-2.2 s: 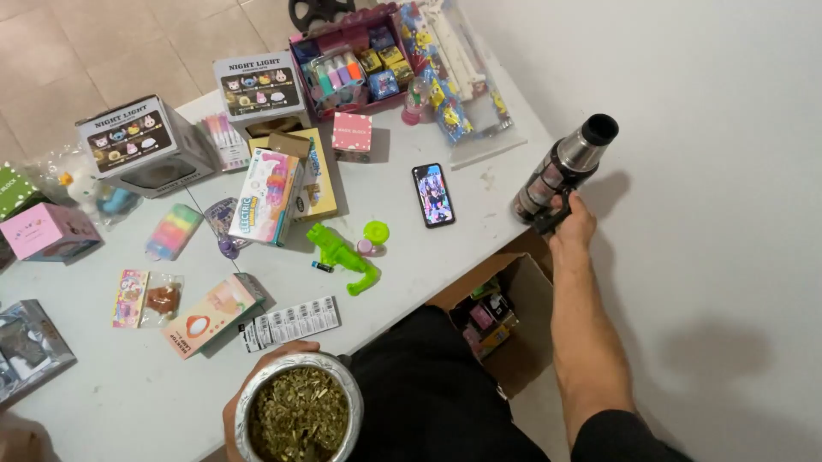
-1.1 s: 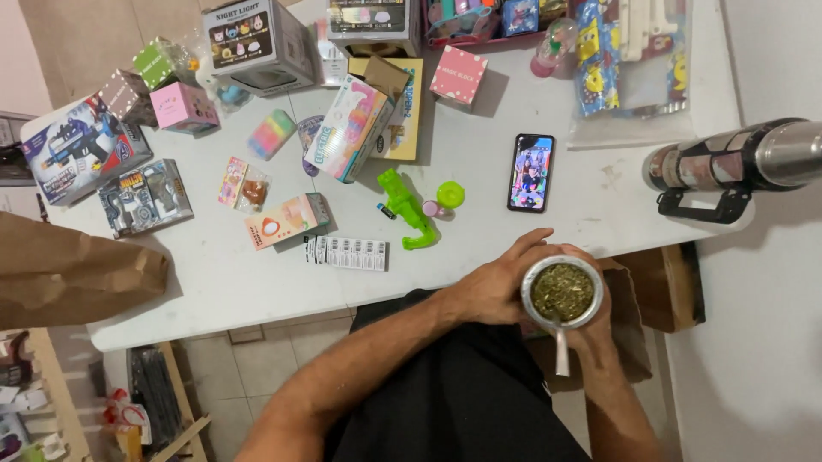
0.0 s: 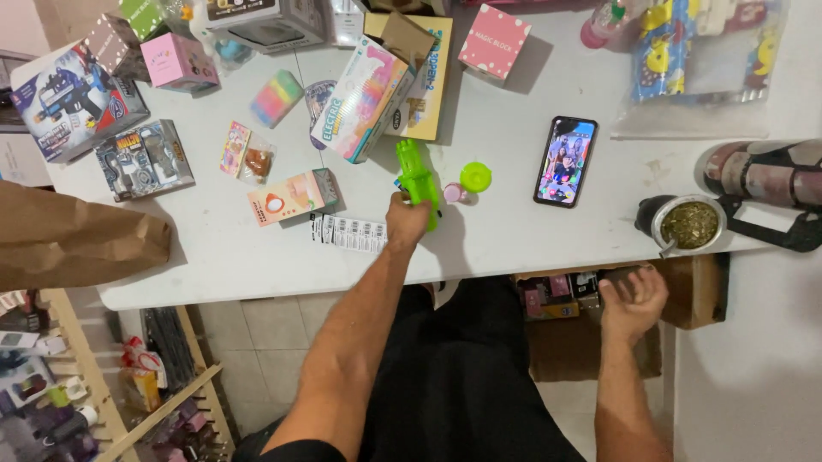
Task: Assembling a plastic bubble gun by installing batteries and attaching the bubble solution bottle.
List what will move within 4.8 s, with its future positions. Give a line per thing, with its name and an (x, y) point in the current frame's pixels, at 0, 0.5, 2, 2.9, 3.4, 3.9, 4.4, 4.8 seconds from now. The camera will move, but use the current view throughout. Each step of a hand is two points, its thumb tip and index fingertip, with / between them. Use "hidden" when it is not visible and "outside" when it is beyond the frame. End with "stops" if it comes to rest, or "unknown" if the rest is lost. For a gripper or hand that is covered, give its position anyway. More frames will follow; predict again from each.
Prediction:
green plastic bubble gun: (417, 181) (343, 245) (128, 281) (129, 295) (220, 260) (282, 250) (250, 250) (213, 270)
battery blister pack strip: (349, 232) (349, 232) (349, 232) (349, 232) (349, 232) (365, 232) (362, 247) (328, 262)
black and blue AA battery: (398, 184) (398, 184) (151, 300) (160, 304) (223, 269) (278, 259) (245, 266) (210, 274)
left hand: (426, 204)/(410, 197) (359, 277)/(361, 254) (216, 300)/(232, 263) (221, 321)/(220, 286) (260, 273)/(270, 260) (302, 266)/(303, 255) (297, 273)/(294, 260) (310, 256)/(318, 246)
right hand: (600, 281)/(652, 272) (438, 257)/(440, 236) (194, 300)/(197, 300) (205, 311)/(239, 260) (358, 230)/(379, 220) (383, 237)/(393, 235) (375, 283)/(381, 258) (336, 269)/(342, 257)

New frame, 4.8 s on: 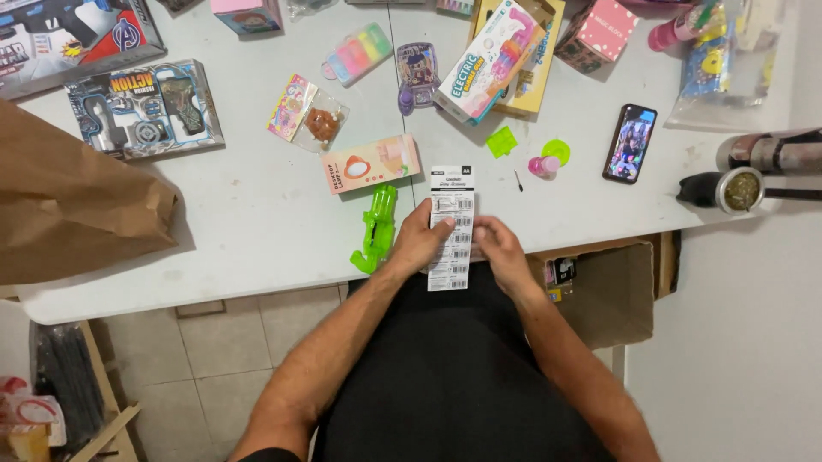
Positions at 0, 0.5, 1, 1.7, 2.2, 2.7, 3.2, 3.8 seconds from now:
battery blister pack strip: (451, 228) (453, 227) (457, 221) (453, 204) (458, 197) (466, 193) (468, 190) (467, 202)
left hand: (454, 217)/(450, 209) (439, 193)/(445, 221) (439, 185)/(451, 214) (427, 182)/(435, 211) (446, 186)/(452, 200) (468, 223)/(458, 216) (446, 191)/(444, 225) (446, 183)/(441, 220)
right hand: (471, 233)/(466, 222) (469, 201)/(452, 198) (482, 193)/(462, 199) (451, 219)/(450, 197) (459, 193)/(461, 192) (490, 170)/(472, 200) (497, 175)/(471, 219) (479, 180)/(466, 205)

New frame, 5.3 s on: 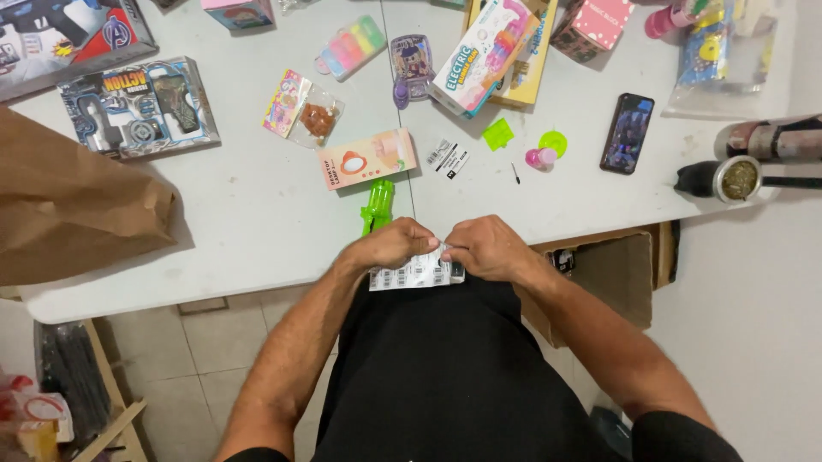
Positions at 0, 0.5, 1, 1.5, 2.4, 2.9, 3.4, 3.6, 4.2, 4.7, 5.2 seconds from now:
battery blister pack strip: (417, 269) (415, 286) (436, 265) (441, 266) (445, 258) (452, 281) (458, 294) (453, 310) (454, 213) (446, 199) (446, 199)
black and blue AA battery: hidden hidden hidden hidden hidden hidden hidden (458, 275) (494, 205) (473, 220) (482, 225)
clear blister wrapper scrap: hidden (457, 290) (479, 249) (464, 260) (498, 159) stops
clear blister wrapper scrap: hidden hidden hidden hidden hidden hidden hidden (438, 271) (484, 195) (464, 221) (469, 233)
left hand: (431, 242)/(426, 262) (437, 254)/(442, 269) (442, 231)/(442, 249) (452, 244)/(429, 252) (445, 227)/(440, 240) (455, 229)/(451, 260) (466, 240)/(459, 270) (463, 238)/(457, 264) (443, 196)/(437, 189) (464, 217)/(464, 218) (467, 218)/(472, 228)
right hand: (442, 254)/(461, 257) (454, 279)/(468, 282) (478, 241)/(479, 249) (448, 269)/(468, 270) (446, 233)/(454, 229) (452, 254)/(471, 272) (458, 282)/(481, 280) (442, 285)/(460, 271) (485, 221)/(491, 210) (477, 222)/(471, 214) (496, 222)/(488, 214)

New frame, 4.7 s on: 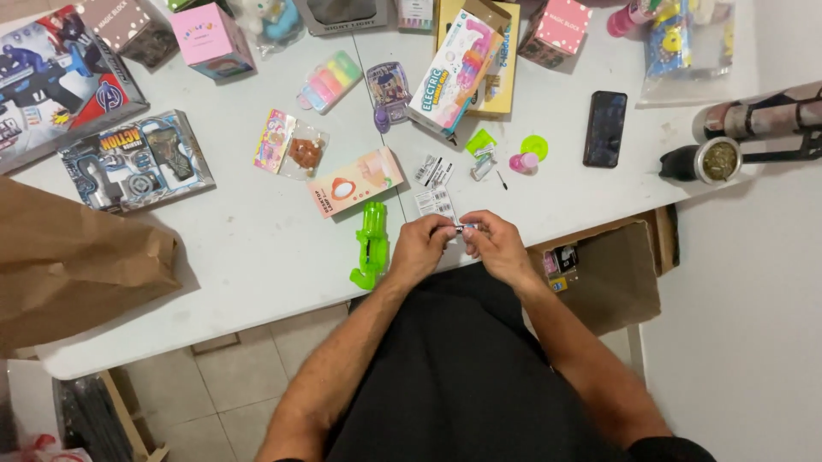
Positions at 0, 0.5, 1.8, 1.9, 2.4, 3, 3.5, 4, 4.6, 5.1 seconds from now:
green plastic bubble gun: (371, 245) (371, 245) (371, 245) (371, 245) (371, 245) (371, 245) (373, 233) (391, 252) (390, 242) (371, 251)
black and blue AA battery: (367, 250) (367, 250) (367, 250) (367, 250) (367, 250) (367, 250) (374, 259) (382, 269) (377, 260) (356, 258)
black and blue AA battery: (464, 228) (473, 232) (537, 207) (545, 207) (560, 236) (519, 236) (479, 257) (405, 256) (382, 259) (363, 260)
clear blister wrapper scrap: (456, 231) (462, 241) (541, 215) (550, 217) (532, 226) (438, 204) (411, 200) stops
left hand: (455, 227)/(455, 228) (458, 228)/(464, 237) (542, 205)/(526, 223) (554, 209)/(534, 226) (532, 228)/(510, 241) (447, 223)/(440, 224) (381, 240)/(357, 236) (377, 239)/(387, 244) (355, 240)/(384, 224) (376, 262)/(357, 251)
right hand: (468, 230)/(462, 223) (486, 228)/(477, 221) (513, 181)/(514, 202) (520, 181)/(522, 205) (537, 231)/(515, 223) (509, 241)/(507, 243) (473, 262)/(468, 246) (396, 263)/(409, 246) (374, 268)/(383, 263) (439, 239)/(453, 218)

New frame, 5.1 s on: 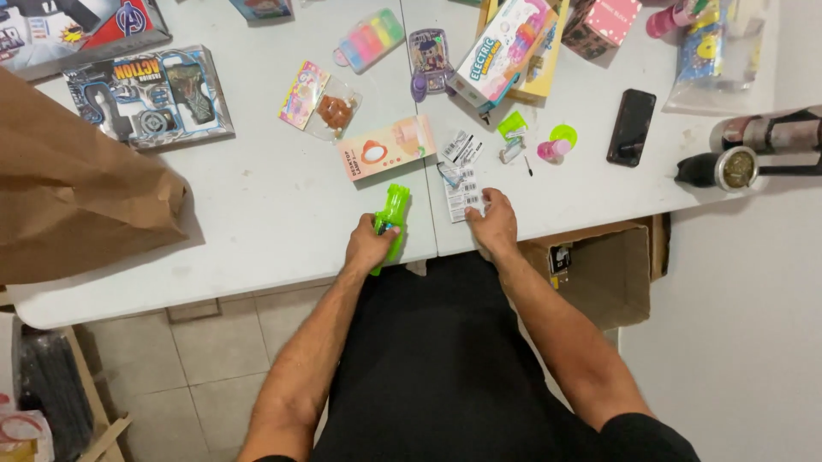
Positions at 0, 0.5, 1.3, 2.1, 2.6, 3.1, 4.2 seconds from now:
green plastic bubble gun: (390, 222) (399, 197) (384, 214) stops
battery blister pack strip: (464, 195) (460, 207) (493, 253) (537, 221) (523, 220) (514, 212) hidden
black and blue AA battery: hidden hidden hidden hidden (530, 194) (517, 184) (499, 193)
left hand: (401, 231)/(378, 220) (409, 222)/(393, 196) (518, 234)/(503, 246) (538, 200)/(538, 214) (508, 195)/(508, 208) (511, 194)/(512, 188) (507, 202)/(503, 184)
right hand: (467, 214)/(482, 195) (466, 210)/(470, 203) (516, 254)/(515, 238) (562, 205)/(560, 185) (553, 204)/(563, 209) (532, 190)/(527, 169) (520, 187)/(514, 186)

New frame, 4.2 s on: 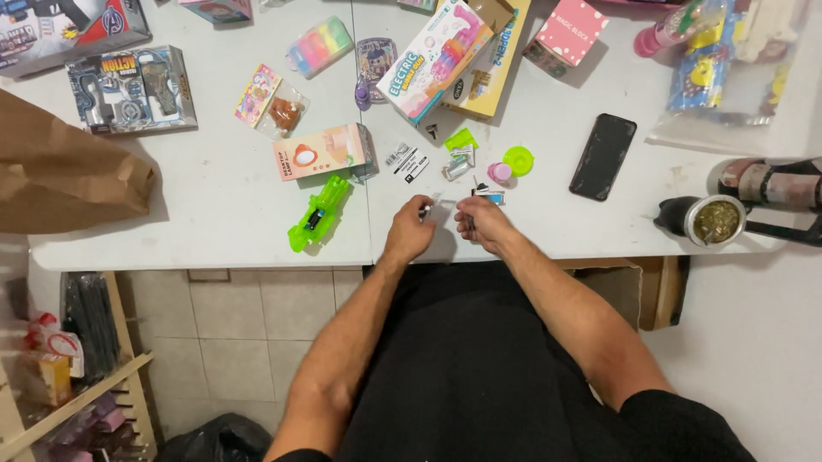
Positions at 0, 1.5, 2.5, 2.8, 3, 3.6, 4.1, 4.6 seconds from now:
green plastic bubble gun: (320, 213) (316, 228) (322, 228) (294, 211) (290, 218) (281, 246) (249, 255) (330, 239)
black and blue AA battery: (312, 218) (304, 242) (307, 245) (276, 225) (270, 235) hidden hidden (315, 247)
black and blue AA battery: (317, 219) (310, 240) (315, 244) (283, 224) (277, 235) hidden hidden (323, 244)
black and blue AA battery: (425, 210) (301, 239) (332, 240) (302, 219) (295, 233) hidden hidden (337, 241)
left hand: (430, 220)/(432, 202) (296, 209)/(317, 200) (305, 207)/(331, 203) (269, 187)/(314, 193) (263, 190)/(314, 192) (258, 265)/(289, 219) (194, 288)/(257, 245) (307, 212)/(345, 220)
right hand: (462, 206)/(458, 205) (303, 253)/(305, 256) (321, 244)/(351, 224) (306, 284)/(317, 247) (306, 270)/(303, 254) (298, 265)/(299, 257) (291, 271)/(287, 262) (333, 281)/(356, 276)

